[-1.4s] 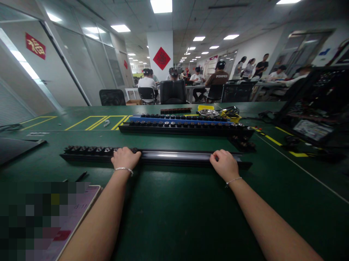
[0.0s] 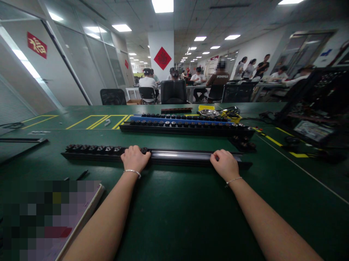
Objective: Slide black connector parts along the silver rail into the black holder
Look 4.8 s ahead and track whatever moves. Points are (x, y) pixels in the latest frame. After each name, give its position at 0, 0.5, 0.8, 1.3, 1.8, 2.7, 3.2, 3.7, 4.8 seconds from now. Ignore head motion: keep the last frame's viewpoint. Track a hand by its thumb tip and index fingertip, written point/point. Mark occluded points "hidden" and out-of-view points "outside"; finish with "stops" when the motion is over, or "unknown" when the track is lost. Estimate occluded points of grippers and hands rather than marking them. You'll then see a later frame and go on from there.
black connector block: (145, 151) (146, 151) (148, 151) (150, 151) (153, 151) (157, 152) (160, 152) (161, 151) (165, 152)
left hand: (147, 152)/(140, 151) (148, 152)/(141, 151) (150, 153)/(143, 151) (151, 152)/(145, 152) (155, 153)/(149, 151) (160, 154)/(154, 152) (162, 154)/(156, 153) (163, 154)/(157, 153) (166, 155)/(160, 154)

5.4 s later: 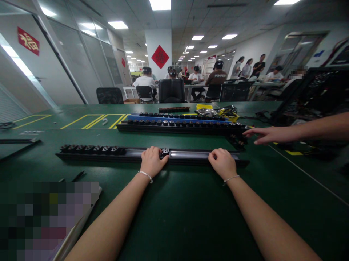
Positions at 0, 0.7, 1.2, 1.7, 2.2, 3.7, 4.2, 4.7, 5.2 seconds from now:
black connector block: (165, 152) (167, 151) (167, 152) (169, 152) (171, 153) (177, 154) (178, 154) stops
left hand: (167, 156)/(161, 154) (167, 157)/(162, 155) (167, 157)/(163, 154) (169, 159)/(165, 155) (169, 159)/(167, 155) (171, 160)/(172, 154) (171, 161)/(174, 154) (172, 161)/(174, 155) (174, 162)/(176, 155)

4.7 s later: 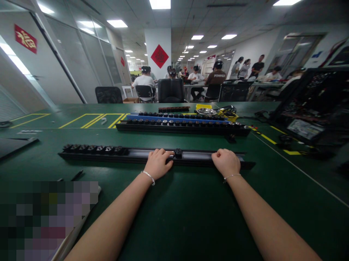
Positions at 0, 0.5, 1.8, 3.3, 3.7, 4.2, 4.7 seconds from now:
black connector block: (178, 153) (180, 153) (185, 153) (190, 153) (191, 154) (197, 153) (199, 153)
left hand: (172, 161)/(173, 154) (174, 161)/(176, 154) (177, 166)/(180, 154) stops
right hand: (217, 154)/(217, 159) (217, 154)/(216, 159) (211, 153)/(210, 154) (189, 155)/(192, 152) (189, 155)/(192, 152) (196, 155)/(198, 153) (197, 155)/(200, 153)

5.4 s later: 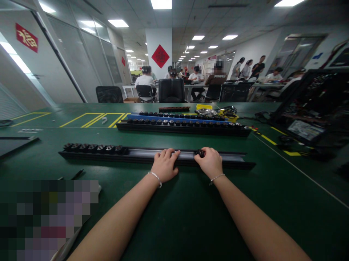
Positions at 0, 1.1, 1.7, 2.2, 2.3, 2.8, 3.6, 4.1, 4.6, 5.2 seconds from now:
black connector block: (200, 153) (203, 153) (205, 153) (207, 153) (208, 153) (210, 153) (214, 153) (218, 153) (221, 153) (224, 155)
left hand: (177, 168)/(180, 152) (177, 168)/(180, 152) (177, 168)/(180, 153) (177, 168)/(180, 153) (177, 168)/(180, 153) (177, 168)/(180, 153) (176, 168)/(180, 153) (177, 165)/(177, 157) (175, 162)/(176, 159) (177, 164)/(177, 161)
right hand: (198, 155)/(200, 153) (201, 155)/(202, 153) (203, 155)/(205, 152) (204, 155)/(206, 153) (204, 155)/(206, 153) (207, 155)/(210, 152) (210, 154)/(212, 153) (214, 154)/(216, 153) (216, 155)/(219, 153) (219, 156)/(222, 156)

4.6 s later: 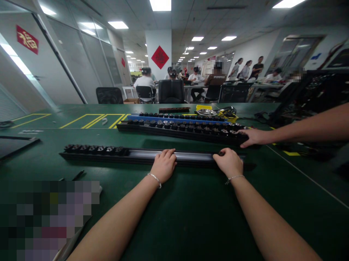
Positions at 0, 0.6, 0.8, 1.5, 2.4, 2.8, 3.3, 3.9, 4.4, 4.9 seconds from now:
black connector block: (221, 154) (224, 156) (226, 156) (228, 154) (232, 154) (233, 154) (234, 154) (235, 154) (238, 154) (241, 154)
right hand: (216, 155)/(219, 153) (219, 157)/(222, 156) (221, 157)/(224, 157) (223, 156)/(226, 155) (227, 155)/(229, 153) (227, 155)/(230, 153) (229, 154)/(232, 153) (230, 154)/(233, 153) (232, 154)/(236, 153) (235, 154)/(239, 152)

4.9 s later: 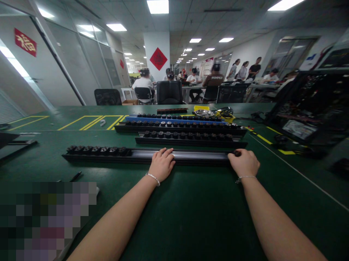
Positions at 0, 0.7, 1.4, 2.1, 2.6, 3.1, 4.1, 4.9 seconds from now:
black connector block: (237, 154) (241, 154) (248, 154) (256, 155) (260, 154) (254, 150) stops
left hand: (174, 162)/(174, 159) (174, 162)/(174, 159) (174, 162)/(174, 159) (174, 162)/(174, 159) (174, 162)/(175, 158) (150, 148)/(149, 143) (128, 151)/(120, 151) (132, 151)/(122, 149)
right hand: (231, 154)/(235, 152) (235, 154)/(239, 152) (241, 154)/(245, 153) (249, 154)/(253, 153) (259, 154)/(263, 153) (258, 149)/(263, 148) (205, 157)/(205, 160) (200, 161)/(206, 162)

